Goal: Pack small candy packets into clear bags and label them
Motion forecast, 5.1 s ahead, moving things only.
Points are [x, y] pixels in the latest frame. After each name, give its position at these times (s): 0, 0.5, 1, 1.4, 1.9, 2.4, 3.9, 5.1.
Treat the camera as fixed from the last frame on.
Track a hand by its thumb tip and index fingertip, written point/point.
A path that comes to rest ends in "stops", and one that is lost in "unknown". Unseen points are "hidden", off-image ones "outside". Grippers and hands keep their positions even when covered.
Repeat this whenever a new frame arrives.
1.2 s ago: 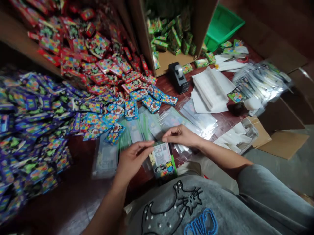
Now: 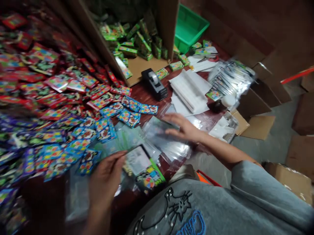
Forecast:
clear bag with green and black printed card: [144, 168] [142, 167] [143, 175] [143, 175] [143, 175] hidden [138, 191] [115, 207]
white sheet of labels: [181, 121] [181, 116] [139, 127] [148, 135] [156, 157] [158, 160] [163, 147] [163, 147]
left hand: [126, 155]/[125, 154] [140, 146]/[134, 137] [136, 131]/[120, 119] [142, 145]/[135, 139] [142, 145]/[135, 145] [141, 139]/[136, 140] [131, 171]/[131, 165] [123, 203]/[112, 197]
right hand: [167, 132]/[162, 119] [186, 109]/[186, 112] [162, 140]/[172, 129] [162, 138]/[161, 129] [161, 140]/[162, 135] [169, 127]/[166, 126] [132, 169]/[109, 152] [122, 171]/[125, 137]

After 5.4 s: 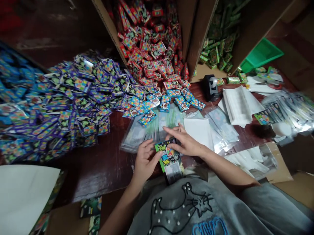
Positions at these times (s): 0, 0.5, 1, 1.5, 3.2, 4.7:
clear bag with green and black printed card: [170, 160] [175, 161] [177, 164] [179, 164] [90, 168] [90, 168]
left hand: [162, 149]/[154, 139] [161, 145]/[161, 145] [166, 144]/[163, 144] [170, 151]/[168, 148] [158, 154]/[156, 140] [147, 168]/[148, 159]
right hand: [168, 146]/[163, 125] [178, 145]/[180, 124] [175, 143]/[180, 117] [185, 146]/[180, 127] [138, 196]/[141, 200] unknown

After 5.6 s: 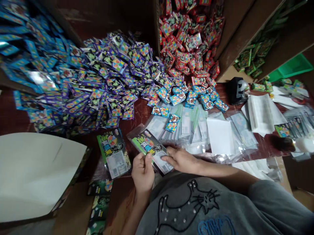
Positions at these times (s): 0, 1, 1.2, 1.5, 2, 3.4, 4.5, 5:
clear bag with green and black printed card: [152, 150] [189, 138] [189, 138] [189, 138] [175, 144] [181, 138] hidden [184, 130]
blue candy packet: [172, 123] [187, 121] [197, 126] [207, 118] [177, 123] hidden hidden hidden
purple candy packet: hidden [136, 109] [181, 118] [192, 125] [184, 129] [196, 135] [200, 127] hidden
left hand: [150, 154]/[149, 153] [138, 113]/[135, 108] [175, 126]/[166, 119] [181, 140]/[178, 128] [158, 151]/[172, 142] [178, 146]/[178, 128] unknown
right hand: [163, 160]/[165, 157] [184, 132]/[187, 108] [195, 137]/[198, 114] [200, 131]/[207, 107] [177, 136]/[177, 119] [193, 143]/[191, 119] [198, 145]/[201, 124] [235, 75]/[240, 64]

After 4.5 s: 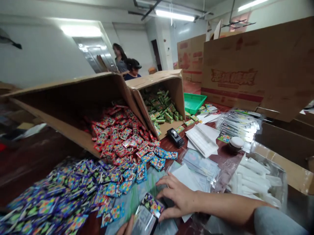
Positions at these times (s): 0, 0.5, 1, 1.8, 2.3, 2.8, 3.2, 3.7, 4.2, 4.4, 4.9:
clear bag with green and black printed card: hidden [140, 226] [140, 226] [140, 226] [140, 226] [146, 231] [145, 234] outside [145, 222] [146, 220] [168, 233]
red candy packet: hidden hidden [139, 144] [173, 197] [178, 198] [165, 206] [161, 210] [156, 211] hidden hidden hidden
green candy packet: hidden hidden [164, 115] [187, 183] [186, 194] [173, 196] [167, 203] [162, 204] [157, 200] [144, 195] hidden
right hand: [160, 233]/[154, 200] [165, 132]/[163, 125] [163, 118]/[165, 116] [191, 200]/[182, 167] [185, 211]/[173, 180] [178, 215]/[159, 190] [169, 219]/[150, 201] [171, 211]/[152, 204] [164, 203]/[145, 202] [155, 206]/[147, 188] [164, 203]/[163, 202]

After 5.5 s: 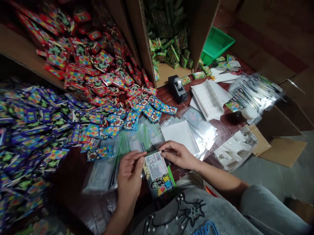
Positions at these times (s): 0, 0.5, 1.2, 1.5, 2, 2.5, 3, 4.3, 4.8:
clear bag with green and black printed card: [158, 174] [163, 173] [161, 158] [161, 158] [161, 158] [163, 174] [162, 182] [154, 188] [161, 186]
left hand: [142, 158]/[138, 153] [154, 151]/[151, 153] [162, 131]/[154, 121] [172, 126]/[165, 115] [165, 134]/[158, 119] [153, 158]/[155, 152] [155, 163]/[150, 162] [137, 175]/[137, 171] [151, 166]/[147, 164]
right hand: [162, 156]/[160, 150] [163, 150]/[165, 149] [181, 124]/[181, 126] [181, 129]/[180, 112] [188, 120]/[189, 120] [159, 156]/[152, 144] [155, 158]/[140, 142] [155, 169]/[153, 144] [159, 165]/[160, 132]

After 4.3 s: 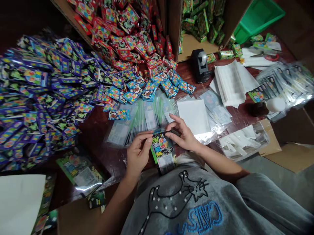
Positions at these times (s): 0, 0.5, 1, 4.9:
clear bag with green and black printed card: [163, 151] [170, 151] [174, 157] [79, 193]
left hand: [150, 138]/[150, 135] [164, 131]/[160, 131] [170, 141]/[167, 138] unknown
right hand: [167, 136]/[169, 114] [172, 132]/[176, 105] [184, 140]/[184, 133] [193, 170]/[192, 169]

